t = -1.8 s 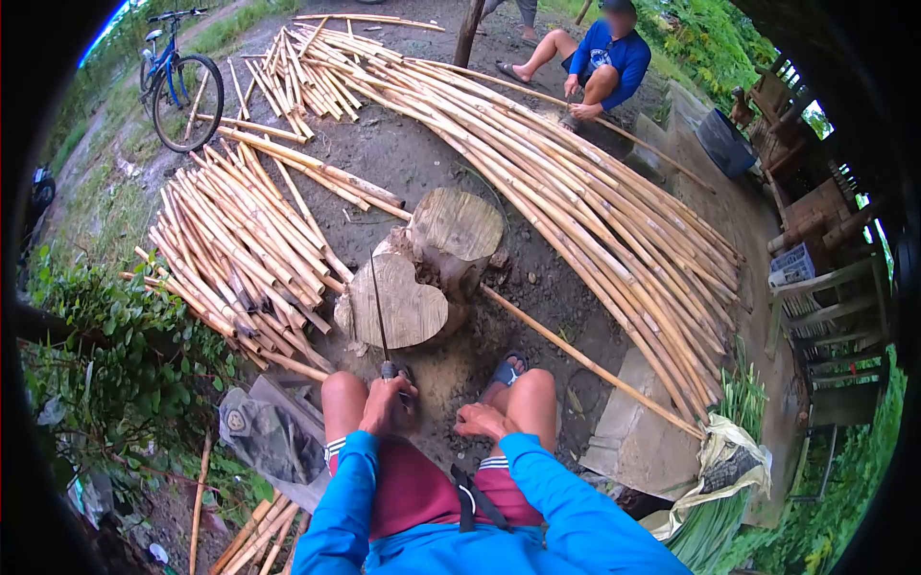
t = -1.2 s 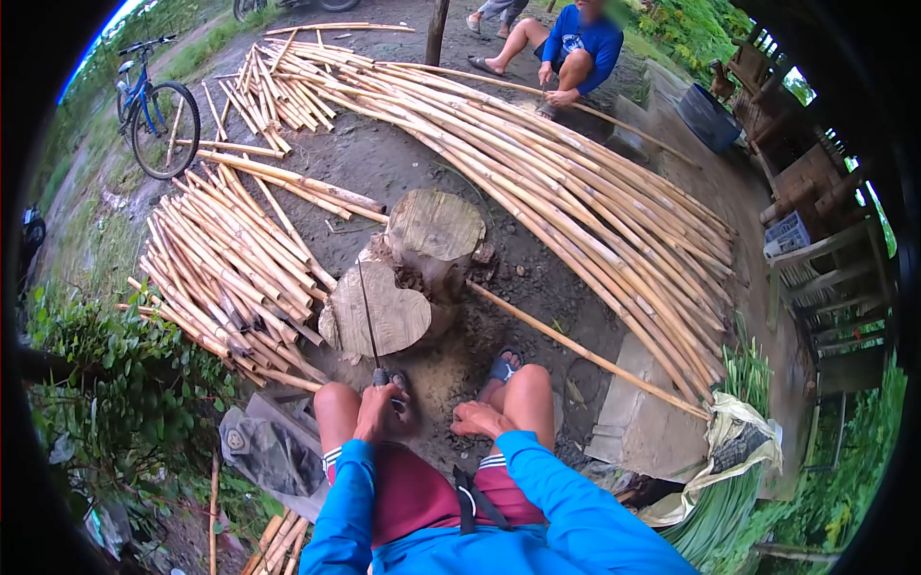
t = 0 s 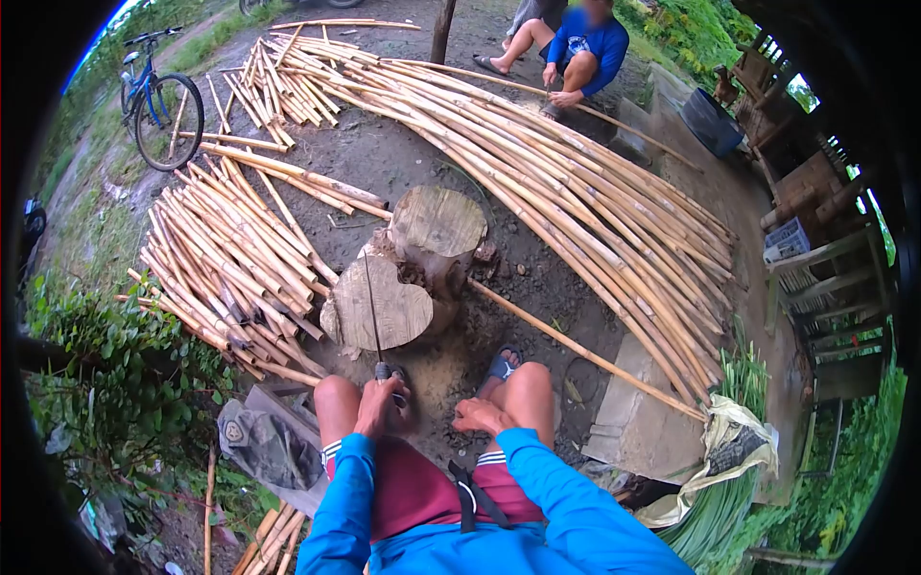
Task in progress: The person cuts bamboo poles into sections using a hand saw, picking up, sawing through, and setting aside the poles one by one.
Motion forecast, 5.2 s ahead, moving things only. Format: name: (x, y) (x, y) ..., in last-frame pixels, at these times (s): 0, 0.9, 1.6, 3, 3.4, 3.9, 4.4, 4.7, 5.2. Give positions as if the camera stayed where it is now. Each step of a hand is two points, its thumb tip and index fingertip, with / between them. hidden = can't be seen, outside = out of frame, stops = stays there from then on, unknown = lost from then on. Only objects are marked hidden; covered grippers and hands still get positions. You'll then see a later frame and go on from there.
hand saw with wooden handle: (376, 328) (380, 331) (389, 333) (338, 310) (328, 319) (329, 318) (345, 313) (347, 308) (344, 318)
left hand: (396, 385)/(401, 392) (397, 391)/(404, 394) (404, 389)/(407, 395) (376, 348)/(379, 362) (377, 347)/(374, 357) (380, 343)/(380, 356) stops
right hand: (454, 425)/(461, 419) (442, 442)/(446, 431) (439, 441)/(441, 431) (530, 260)/(530, 262) (580, 219)/(592, 214) (566, 228)/(582, 228) (549, 272)/(560, 268) (553, 278)/(561, 264) (557, 267)/(565, 252)

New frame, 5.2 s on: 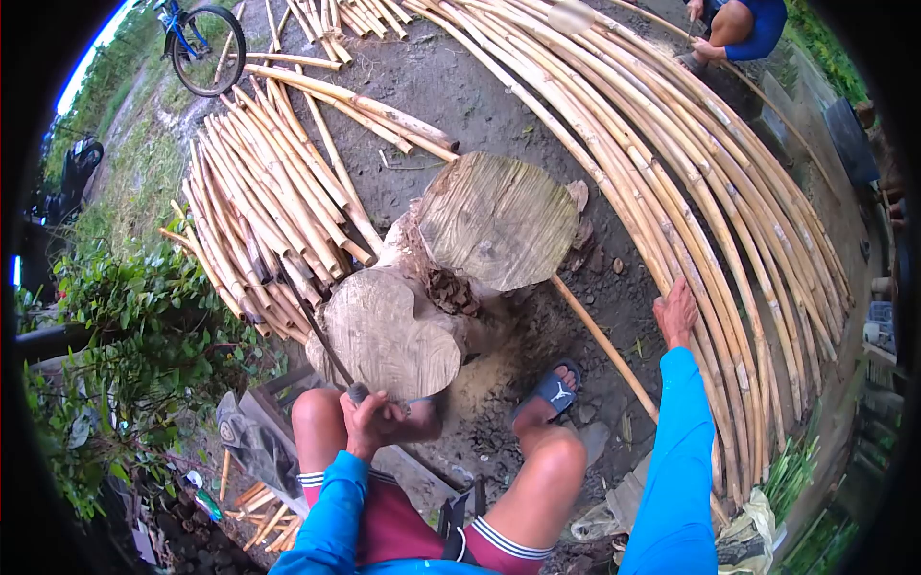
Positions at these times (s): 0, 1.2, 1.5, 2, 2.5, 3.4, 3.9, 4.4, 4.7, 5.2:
hand saw with wooden handle: (334, 356) (339, 360) (328, 378) (353, 401) (379, 407) (455, 405) (472, 408) (464, 404) (465, 412) (484, 415)
long bamboo pole: (599, 175) (547, 253) (465, 280) (516, 316) (502, 304) (460, 248) (485, 274) (516, 317) (501, 306) (483, 286)
left hand: (380, 392)/(381, 409) (376, 399)/(387, 408) (360, 407)/(372, 416) (367, 420)/(375, 431) (398, 438)/(406, 453) (436, 468)/(428, 459) (445, 462)/(437, 450) (434, 458)/(445, 452) (442, 465)/(447, 459) (444, 465)/(438, 463)
right hand: (663, 299)/(681, 281) outside (643, 558)/(656, 546) (684, 513)/(688, 512) (640, 485)/(651, 479) (641, 479)/(653, 471) (640, 476)/(650, 471) (635, 480)/(649, 475) (638, 480)/(646, 476) (650, 492)/(662, 485)

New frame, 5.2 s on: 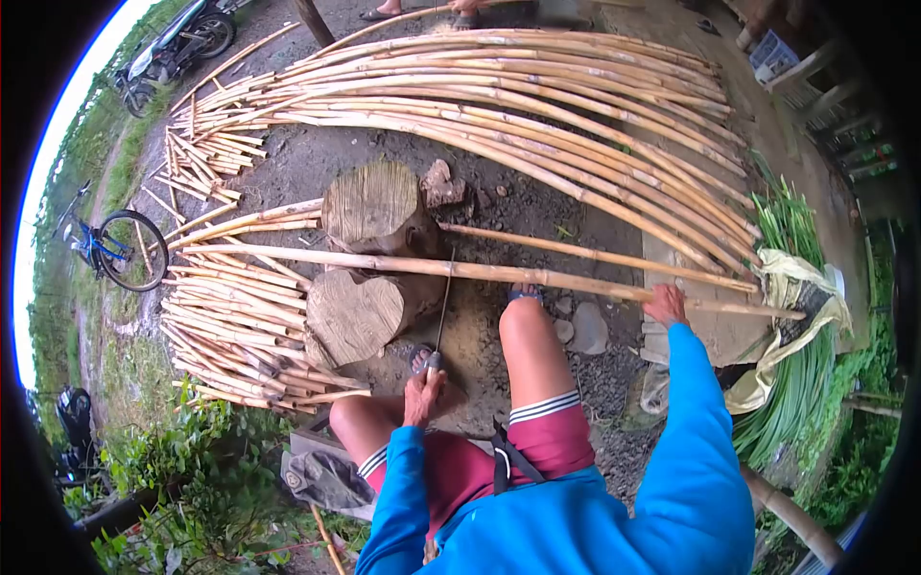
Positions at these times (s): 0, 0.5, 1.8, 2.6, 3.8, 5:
left hand: (441, 374)/(441, 381) (447, 369)/(444, 376) (439, 372)/(435, 376) (439, 371)/(433, 376) (450, 369)/(445, 378) (462, 369)/(458, 363)
right hand: (644, 306)/(651, 294) (628, 303)/(639, 281) (533, 321)/(524, 324) (503, 310)/(493, 315) (555, 329)/(544, 324) (564, 281)/(568, 293)

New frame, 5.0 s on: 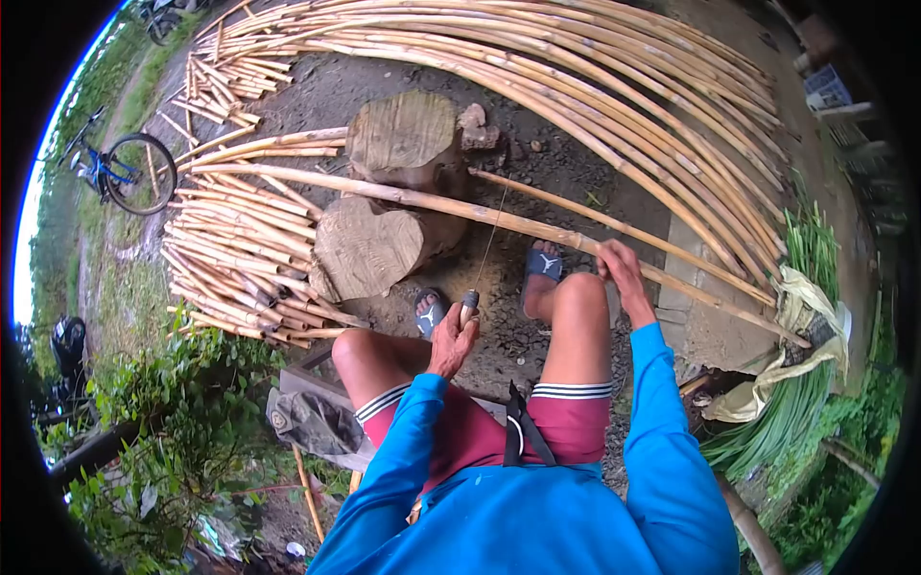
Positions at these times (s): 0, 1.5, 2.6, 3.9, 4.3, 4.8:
hand saw with wooden handle: (481, 266) (511, 265) (522, 233) (501, 280) (498, 286) (516, 237)
left hand: (476, 320)/(472, 314) (504, 311)/(495, 312) (520, 270)/(512, 288) (497, 335)/(488, 347) (490, 337)/(480, 345) (510, 289)/(501, 296)
right hand: (599, 247)/(601, 261) (532, 223)/(543, 232) (536, 241)/(550, 226) (550, 252)/(555, 246) stops

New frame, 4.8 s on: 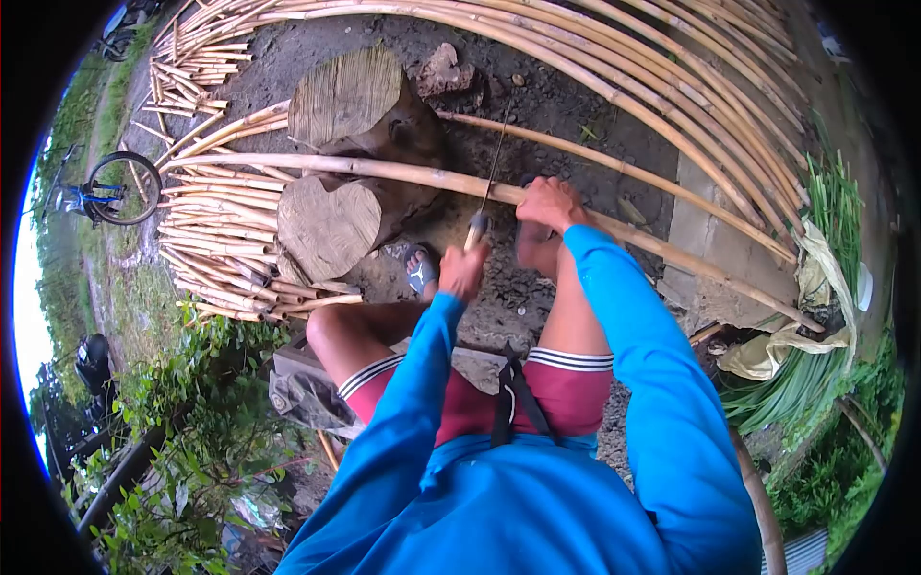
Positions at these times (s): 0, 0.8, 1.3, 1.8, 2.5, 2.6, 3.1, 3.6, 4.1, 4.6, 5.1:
hand saw with wooden handle: (488, 191) (486, 198) (469, 246) (471, 244) (462, 278) (462, 268) (481, 208) (466, 244) (468, 266) (464, 218) (464, 223)
left hand: (484, 252)/(477, 259) (479, 265)/(473, 263) (465, 308)/(462, 305) (467, 313)/(465, 304) (453, 343)/(446, 345) (456, 344)/(450, 350) (475, 268)/(468, 281) (456, 306)/(455, 308) (456, 341)/(450, 343) (459, 285)/(450, 276) (457, 279)/(452, 293)

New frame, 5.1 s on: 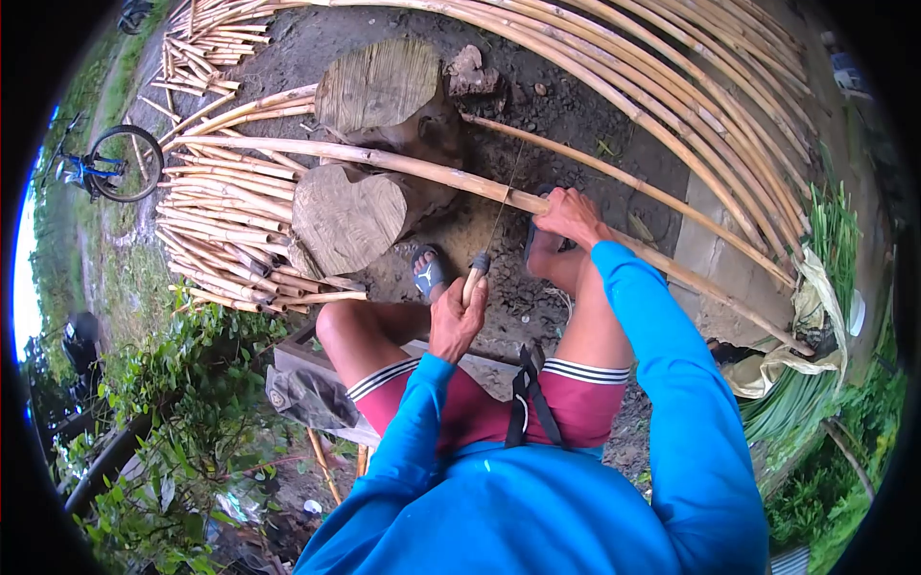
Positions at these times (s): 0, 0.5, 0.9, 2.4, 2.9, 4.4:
hand saw with wooden handle: (495, 227) (503, 206) (500, 203) (489, 216) (489, 224) (482, 216)
left hand: (484, 284)/(476, 297) (492, 253)/(482, 278) (492, 250)/(482, 279) (483, 284)/(477, 292) (478, 299)/(468, 288) (473, 281)/(463, 286)
right hand: (541, 219)/(550, 210) (545, 217)/(551, 209) (542, 211)/(550, 205) (538, 218)/(547, 209) (541, 210)/(549, 202) (506, 188)/(537, 216)

